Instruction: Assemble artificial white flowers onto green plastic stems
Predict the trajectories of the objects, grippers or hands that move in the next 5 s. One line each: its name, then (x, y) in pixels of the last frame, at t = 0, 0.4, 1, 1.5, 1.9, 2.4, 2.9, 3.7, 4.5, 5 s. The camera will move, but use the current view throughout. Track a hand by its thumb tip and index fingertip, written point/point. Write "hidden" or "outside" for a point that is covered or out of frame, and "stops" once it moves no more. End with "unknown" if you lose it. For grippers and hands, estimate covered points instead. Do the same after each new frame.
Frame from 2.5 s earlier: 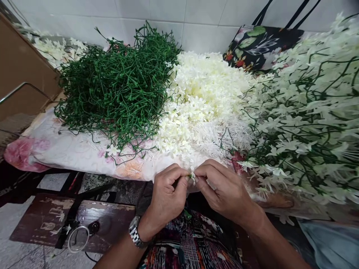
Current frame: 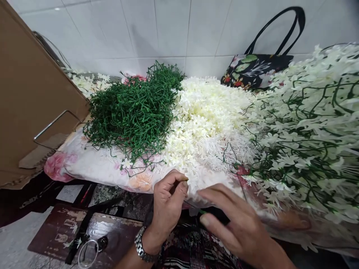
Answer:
green plastic stem: (186, 196) (193, 200) (185, 186) (167, 165) (176, 169) (179, 173) (187, 178) (192, 192) (189, 190) (193, 188)
white artificial flower: hidden (188, 190) (172, 192) (160, 174) (172, 173) (173, 176) (180, 181) (185, 196) (182, 193) (180, 190)
white artificial flower: hidden hidden hidden hidden hidden (196, 180) (201, 192) (204, 191) (203, 188) (207, 189)
left hand: (186, 182)/(188, 186) (195, 196)/(192, 193) (193, 184)/(195, 192) (171, 167)/(172, 168) (173, 169)/(180, 169) (195, 175)/(191, 180) (205, 181)/(195, 185) (202, 190)/(204, 192) (198, 189)/(197, 187) (197, 187)/(202, 190)
right hand: (205, 210)/(198, 195) (212, 203)/(200, 206) (221, 169)/(214, 167) (216, 160)/(214, 166) (219, 164)/(215, 168) (211, 178)/(204, 182) (207, 187)/(204, 193) (210, 188)/(205, 195) (208, 189)/(204, 190) (212, 190)/(210, 192)

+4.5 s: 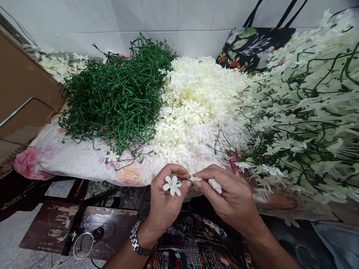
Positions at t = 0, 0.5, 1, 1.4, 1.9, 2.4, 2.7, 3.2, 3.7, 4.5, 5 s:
green plastic stem: (179, 182) (183, 179) (191, 183) (192, 184) (189, 181) (185, 180) (184, 181) (190, 185) (184, 191) (189, 183) (193, 183)
white artificial flower: (172, 185) (169, 182) (174, 191) (181, 195) (183, 189) (183, 184) (178, 185) (182, 190) (189, 192) (186, 190) (187, 195)
left hand: (189, 180)/(188, 178) (188, 179)/(193, 181) (189, 182)/(197, 188) (190, 184)/(194, 198) (185, 184)/(183, 194) (182, 183)/(178, 192) (188, 180)/(187, 192) (188, 185)/(195, 194) (184, 190)/(191, 198) (186, 186)/(196, 192) (185, 187)/(197, 191)
right hand: (199, 180)/(195, 181) (204, 180)/(201, 183) (207, 183)/(203, 187) (204, 182)/(201, 189) (198, 178)/(196, 183) (194, 177)/(192, 182) (195, 184)/(193, 180) (202, 181)/(197, 188) (203, 182)/(197, 188) (202, 185)/(201, 185) (206, 183)/(202, 188)

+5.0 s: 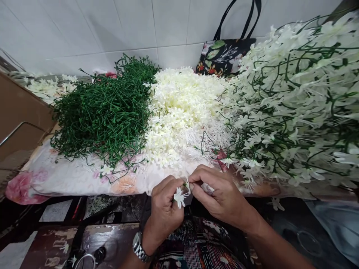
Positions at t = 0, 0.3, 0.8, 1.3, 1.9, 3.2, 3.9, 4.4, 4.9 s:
green plastic stem: (183, 185) (185, 183) (182, 179) (172, 182) (178, 182) hidden hidden hidden hidden
white artificial flower: (179, 197) (183, 197) (182, 189) (163, 182) (168, 183) hidden hidden hidden hidden
white artificial flower: (188, 185) (189, 182) (185, 178) (181, 177) (183, 181) hidden hidden hidden hidden
green plastic stem: (205, 137) (205, 137) (205, 137) (205, 137) (205, 137) (205, 137) (205, 137) (204, 136) (199, 146)
left hand: (177, 190)/(188, 192) (176, 190)/(188, 185) (174, 188)/(186, 185) (178, 181)/(172, 190) (186, 183)/(178, 188) (176, 182)/(183, 185) (173, 174)/(181, 175) (186, 157)/(195, 156) (181, 167)/(189, 172)
right hand: (194, 183)/(191, 189) (194, 179)/(193, 186) (191, 174)/(188, 182) (196, 178)/(187, 173) (189, 179)/(189, 187) unknown

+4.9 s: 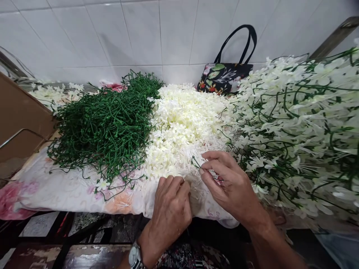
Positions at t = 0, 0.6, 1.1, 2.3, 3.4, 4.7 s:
green plastic stem: (201, 167) (177, 203) (184, 219) (157, 201) (161, 190) (163, 198)
white artificial flower: hidden hidden hidden (182, 189) (173, 198) (175, 200)
left hand: (182, 188)/(190, 193) (180, 214)/(179, 221) (186, 227)/(190, 233) (161, 203)/(163, 203) (170, 195)/(168, 199) (172, 202)/(174, 205)
right hand: (205, 169)/(202, 173) (193, 223)/(186, 225) (198, 229)/(189, 237) (186, 185)/(185, 192) (180, 192)/(176, 199) (180, 200)/(175, 203)

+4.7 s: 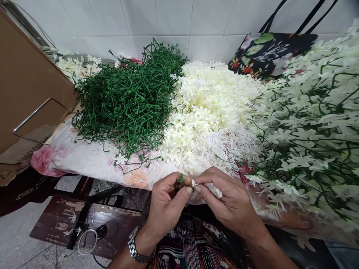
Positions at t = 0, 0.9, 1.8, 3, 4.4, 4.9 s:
green plastic stem: (181, 180) (188, 189) (186, 187) (186, 191) (191, 196) (191, 192)
white artificial flower: (194, 184) (197, 187) (190, 184) (192, 186) (198, 193) (195, 190)
left hand: (190, 185)/(191, 189) (189, 190)/(196, 197) (186, 187)/(187, 201) (183, 192)/(189, 204) (188, 194)/(197, 204) (186, 192)/(194, 202)
right hand: (199, 185)/(194, 187) (205, 185)/(200, 193) (195, 183)/(194, 191) (199, 186)/(194, 190) (203, 191)/(200, 196) (201, 187)/(198, 194)

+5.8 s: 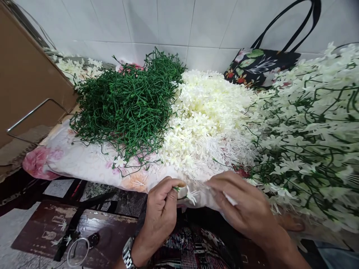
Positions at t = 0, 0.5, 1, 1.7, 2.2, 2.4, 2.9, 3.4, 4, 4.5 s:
green plastic stem: (177, 189) (183, 171) (183, 170) (180, 169) (179, 171) (183, 177) (185, 187) (190, 194) (175, 183) (172, 183)
white artificial flower: (190, 195) hidden hidden (192, 176) (193, 181) (194, 183) (197, 191) (198, 195) (194, 200) (188, 209)
white artificial flower: hidden hidden hidden hidden (195, 168) (192, 170) (195, 173) (194, 179) (192, 184) (186, 185)
left hand: (175, 186)/(187, 188) (172, 171)/(181, 173) (172, 170)/(181, 166) (182, 168)/(181, 173) (186, 172)/(185, 175) (185, 175)/(189, 179) (182, 181)/(195, 183) (181, 185)/(196, 185) (186, 181)/(187, 183) (184, 184)/(183, 186)
right hand: (209, 190)/(200, 189) (196, 174)/(194, 182) (202, 174)/(200, 180) (206, 173)/(201, 175) (203, 170)/(197, 171) (203, 171)/(197, 169) (204, 176)/(200, 171) (204, 178)/(198, 176) (198, 182)/(196, 183) (193, 189)/(189, 189)

